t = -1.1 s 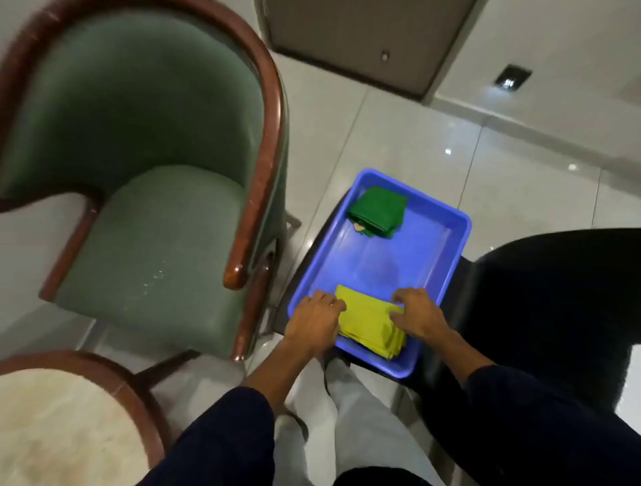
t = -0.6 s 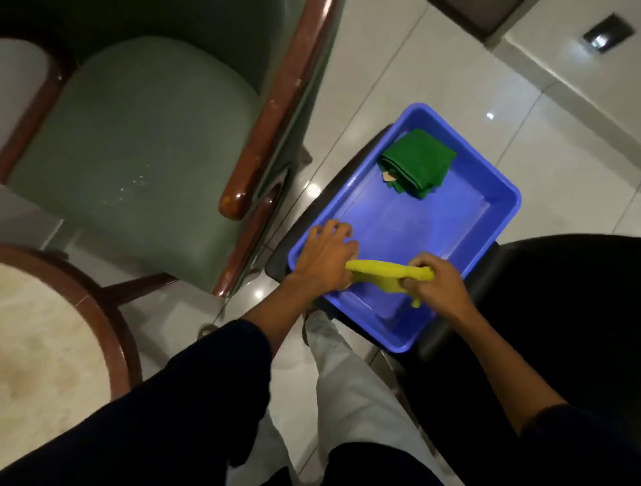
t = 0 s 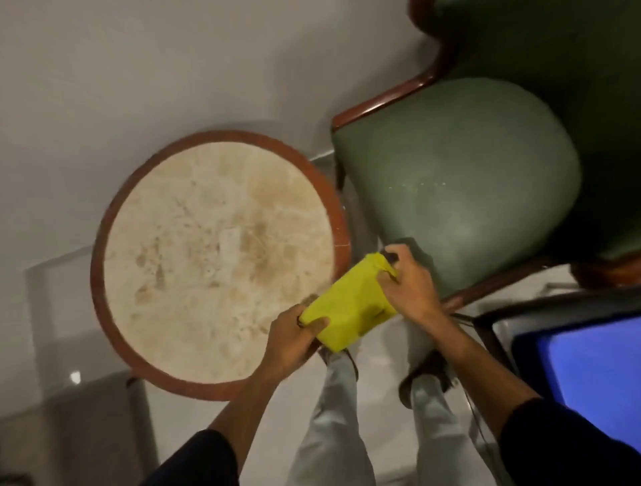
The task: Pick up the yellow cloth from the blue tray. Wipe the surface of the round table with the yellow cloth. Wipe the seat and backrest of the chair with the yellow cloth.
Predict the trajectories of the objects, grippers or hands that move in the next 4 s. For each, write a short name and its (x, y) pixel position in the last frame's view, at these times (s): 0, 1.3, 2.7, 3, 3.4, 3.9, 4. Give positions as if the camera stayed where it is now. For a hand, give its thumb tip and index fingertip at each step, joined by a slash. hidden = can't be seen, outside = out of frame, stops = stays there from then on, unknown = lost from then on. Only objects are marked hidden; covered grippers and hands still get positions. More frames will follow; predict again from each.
yellow cloth: (351, 302) (323, 238) (415, 242) (526, 184) (405, 114) (442, 216) (470, 204)
left hand: (329, 321)/(325, 319) (264, 239)/(252, 220) (369, 187)/(362, 154) (369, 189)/(364, 162) (369, 183)/(358, 158) stops
right hand: (380, 276)/(386, 253) (320, 250)/(320, 231) (408, 264)/(398, 239) (509, 172)/(532, 163) (388, 117)/(390, 101) (432, 229)/(437, 203) (464, 210)/(481, 187)

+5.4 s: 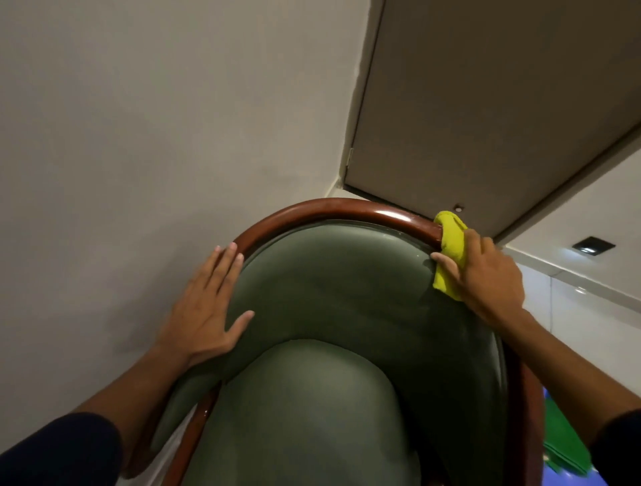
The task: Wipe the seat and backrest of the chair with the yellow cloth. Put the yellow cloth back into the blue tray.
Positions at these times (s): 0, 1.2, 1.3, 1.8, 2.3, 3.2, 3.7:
yellow cloth: (451, 255) (272, 243) (315, 252) (463, 325) (241, 310) outside outside
left hand: (251, 311)/(236, 254) (245, 310)/(214, 251) (247, 314)/(219, 251) (250, 313)/(221, 252) (244, 308)/(218, 252) outside outside
right hand: (436, 255)/(466, 237) (292, 276)/(262, 254) (332, 280)/(305, 255) (443, 349)/(454, 313) (233, 344)/(221, 318) outside/(611, 464) outside

